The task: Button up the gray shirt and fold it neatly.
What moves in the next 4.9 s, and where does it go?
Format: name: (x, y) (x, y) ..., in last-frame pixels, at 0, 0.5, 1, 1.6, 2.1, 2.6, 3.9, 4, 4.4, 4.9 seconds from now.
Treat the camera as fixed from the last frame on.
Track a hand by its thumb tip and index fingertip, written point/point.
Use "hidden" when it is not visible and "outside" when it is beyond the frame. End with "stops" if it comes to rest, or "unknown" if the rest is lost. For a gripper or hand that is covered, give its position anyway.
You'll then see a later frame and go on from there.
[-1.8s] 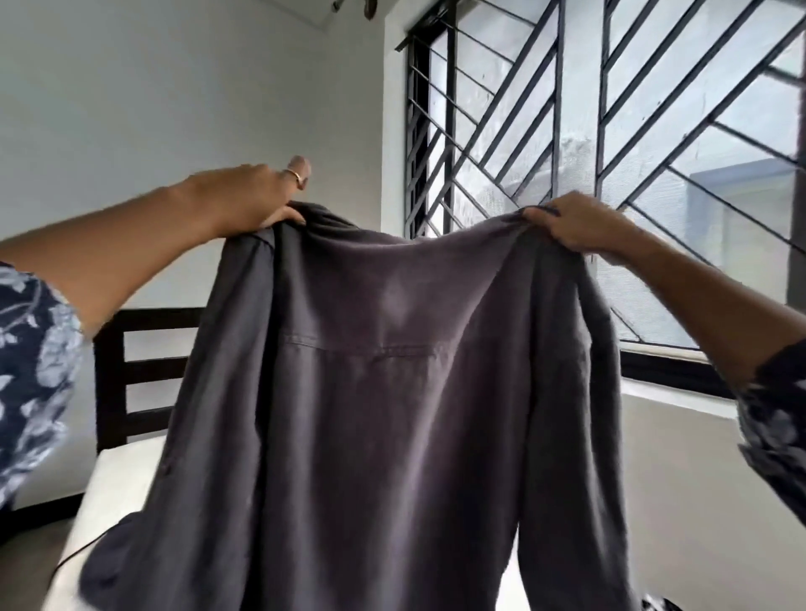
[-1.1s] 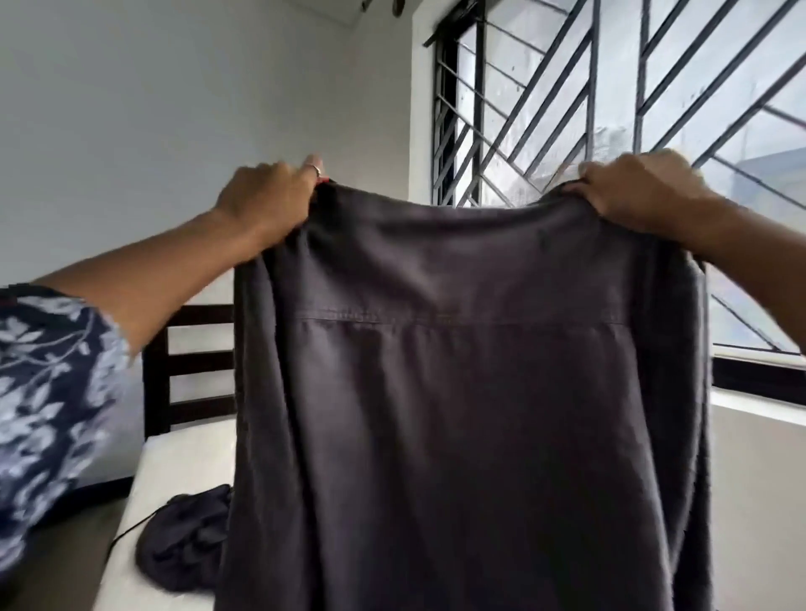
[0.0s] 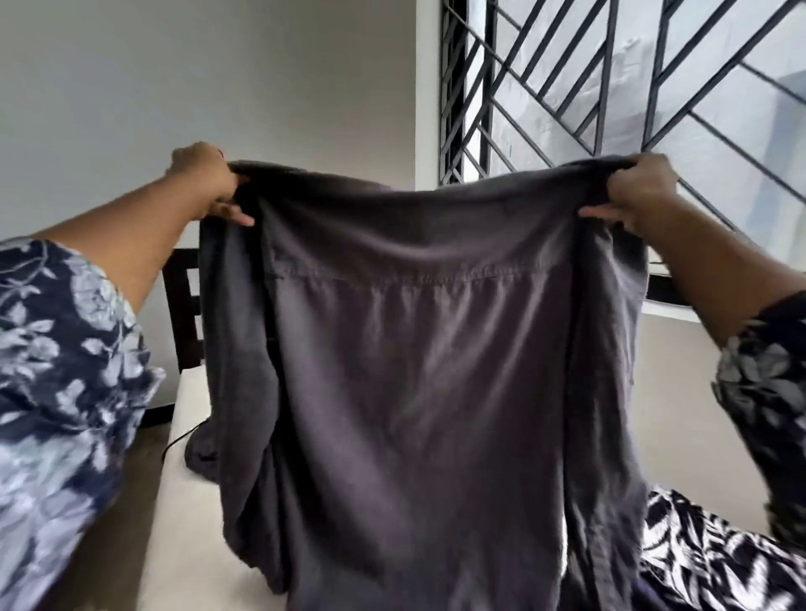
gray button-up shirt: (422, 416) hidden hidden (432, 522) (415, 535) (403, 560) (430, 579) (436, 573) (511, 556) (529, 561)

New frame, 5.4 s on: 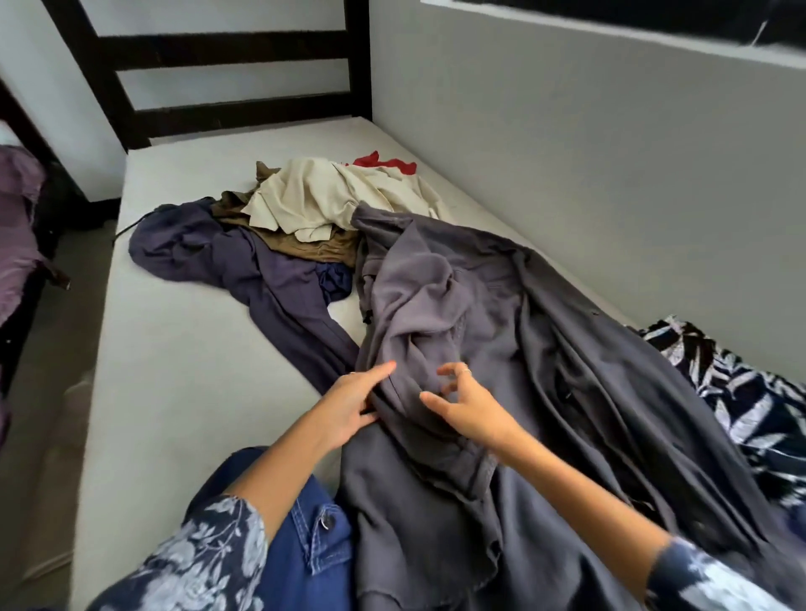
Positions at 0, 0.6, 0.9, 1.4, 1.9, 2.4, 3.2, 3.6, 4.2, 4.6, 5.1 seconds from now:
gray button-up shirt: (497, 391) (495, 411) (489, 401) (506, 419) (520, 432) (476, 419) (433, 380) (426, 389) (424, 390) (429, 410) (422, 423)
left hand: (397, 363)/(400, 370) (443, 424)/(438, 411) (425, 434)/(426, 418) (455, 392)/(449, 383) (529, 302)/(537, 344) (431, 328)/(434, 342) outside/(338, 18) (307, 59)/(298, 59) (503, 470)/(462, 427) (427, 482)/(411, 454) (410, 448)/(379, 434)
right hand: (420, 395)/(435, 375) (429, 425)/(411, 440) (486, 421)/(480, 432) (709, 449)/(729, 440) (601, 326)/(589, 330) (560, 485)/(600, 467) (396, 512)/(393, 470) (435, 373)/(453, 406) (479, 387)/(440, 401) (435, 457)/(434, 457) (445, 511)/(466, 473)

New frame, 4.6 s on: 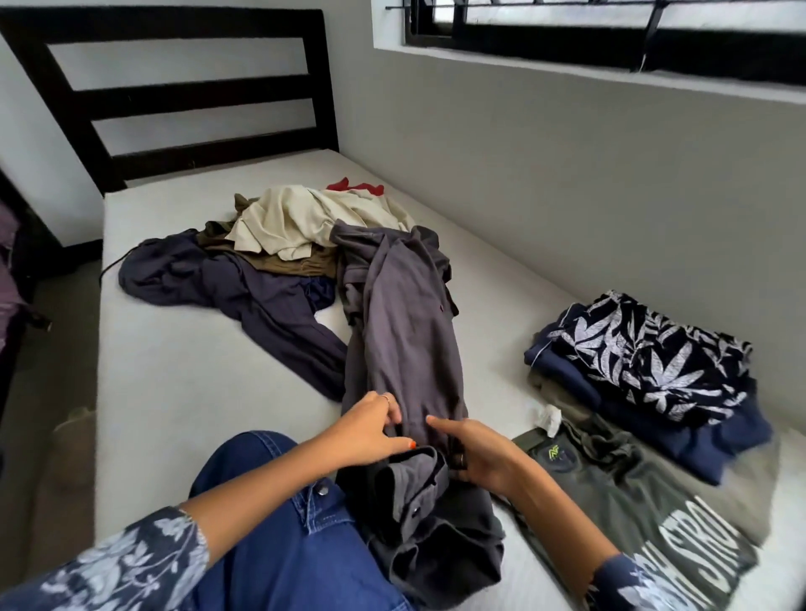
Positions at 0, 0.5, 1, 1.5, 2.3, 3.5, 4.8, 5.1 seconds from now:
gray button-up shirt: (413, 384) (408, 396) (413, 405) (447, 454) (428, 368) (417, 339) (415, 322) (415, 316)
left hand: (417, 443)/(401, 423) (399, 414)/(372, 408) (417, 425)/(397, 433) (443, 528)/(386, 443) (364, 356)/(396, 371) (388, 249)/(386, 249) (344, 218)/(345, 238) (369, 151)/(406, 191)
right hand: (422, 423)/(422, 427) (436, 470)/(451, 438) (432, 467)/(439, 468) (500, 553)/(502, 531) (474, 333)/(465, 360) (388, 322)/(397, 310) (445, 143)/(444, 163) (436, 159)/(436, 174)

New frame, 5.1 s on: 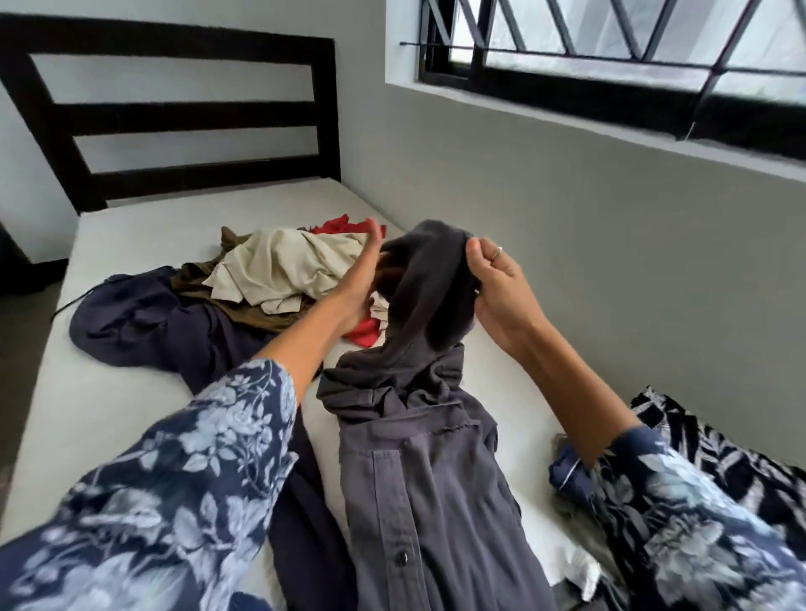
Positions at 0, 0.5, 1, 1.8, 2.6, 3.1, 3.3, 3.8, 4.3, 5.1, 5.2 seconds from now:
gray button-up shirt: (422, 435) (422, 424) (406, 399) (413, 430) (423, 481) (417, 486) (425, 502) (428, 535) (427, 518) (417, 463) (412, 457)
left hand: (376, 220)/(417, 264) (441, 235)/(434, 260) (421, 278)/(415, 253) (396, 344)/(393, 338) (387, 376)/(368, 372) (414, 568)/(393, 554) (429, 588)/(405, 536) outside outside/(425, 605) (391, 344)/(375, 343) (391, 352)/(386, 345)
right hand: (461, 240)/(459, 259) (464, 251)/(468, 254) (420, 250)/(407, 244) (410, 401)/(398, 409) (433, 481)/(441, 438) (485, 544)/(517, 550) (508, 554)/(520, 548) outside (498, 569)/(547, 501) (374, 416)/(388, 400) (375, 414)/(388, 397)

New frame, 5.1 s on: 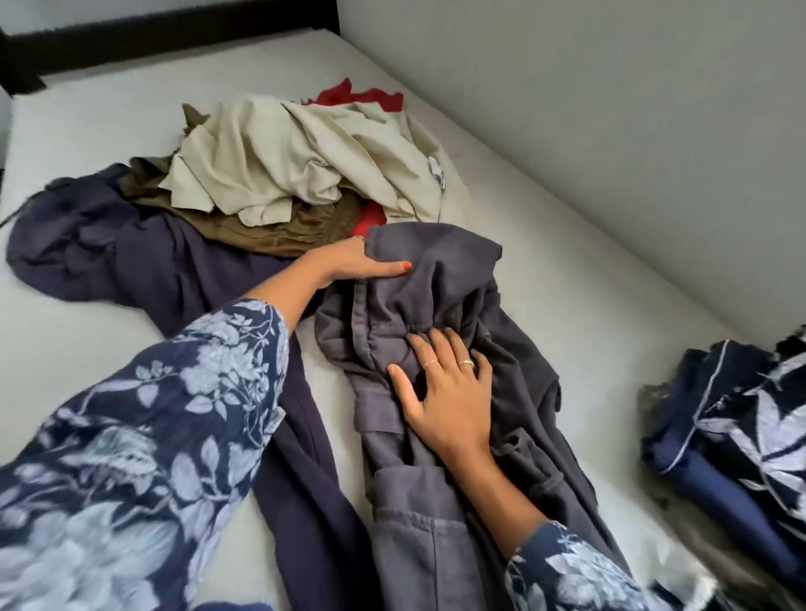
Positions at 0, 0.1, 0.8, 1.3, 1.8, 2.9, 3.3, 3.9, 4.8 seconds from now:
gray button-up shirt: (453, 422) (446, 416) (470, 446) (542, 563) (525, 569) (485, 529) (511, 507) (632, 264) (582, 261)
left hand: (416, 266)/(394, 262) (416, 276)/(408, 265) (467, 252)/(430, 223) outside outside outside/(414, 597) (432, 605)/(365, 533) (616, 297)/(620, 316) (591, 301)/(574, 314)
right hand: (396, 366)/(414, 341) (397, 364)/(414, 337) (496, 371)/(484, 372) outside outside outside outside (758, 237)/(742, 221) (652, 246)/(666, 240)

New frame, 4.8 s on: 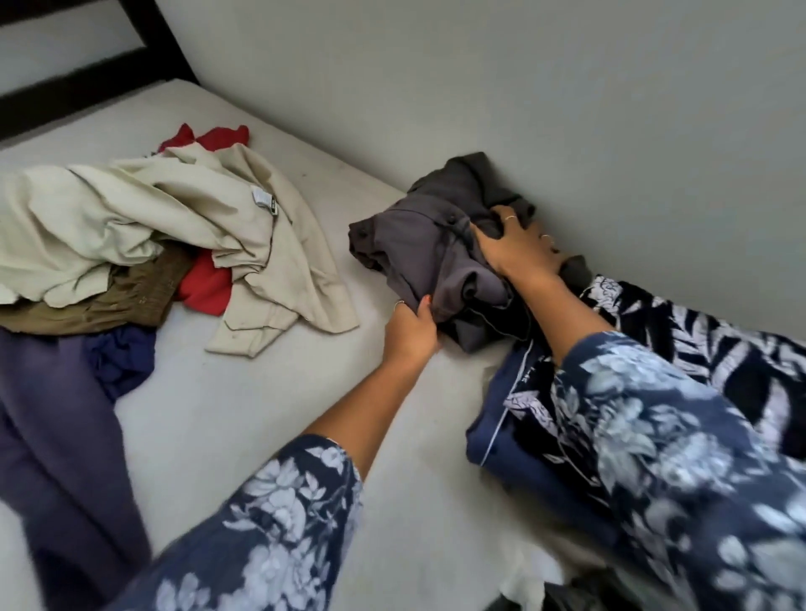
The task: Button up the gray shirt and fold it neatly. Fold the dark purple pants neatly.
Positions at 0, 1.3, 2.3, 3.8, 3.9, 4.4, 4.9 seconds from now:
dark purple pants: (57, 435) (4, 399) outside (195, 526) (198, 524) (158, 552) (11, 573)
left hand: (427, 294)/(424, 310) outside outside outside outside outside outside
right hand: (472, 223)/(495, 211) outside/(61, 441) outside (104, 428)/(105, 366) (122, 431)/(106, 385) (169, 411)/(158, 412) (35, 400)/(60, 372)

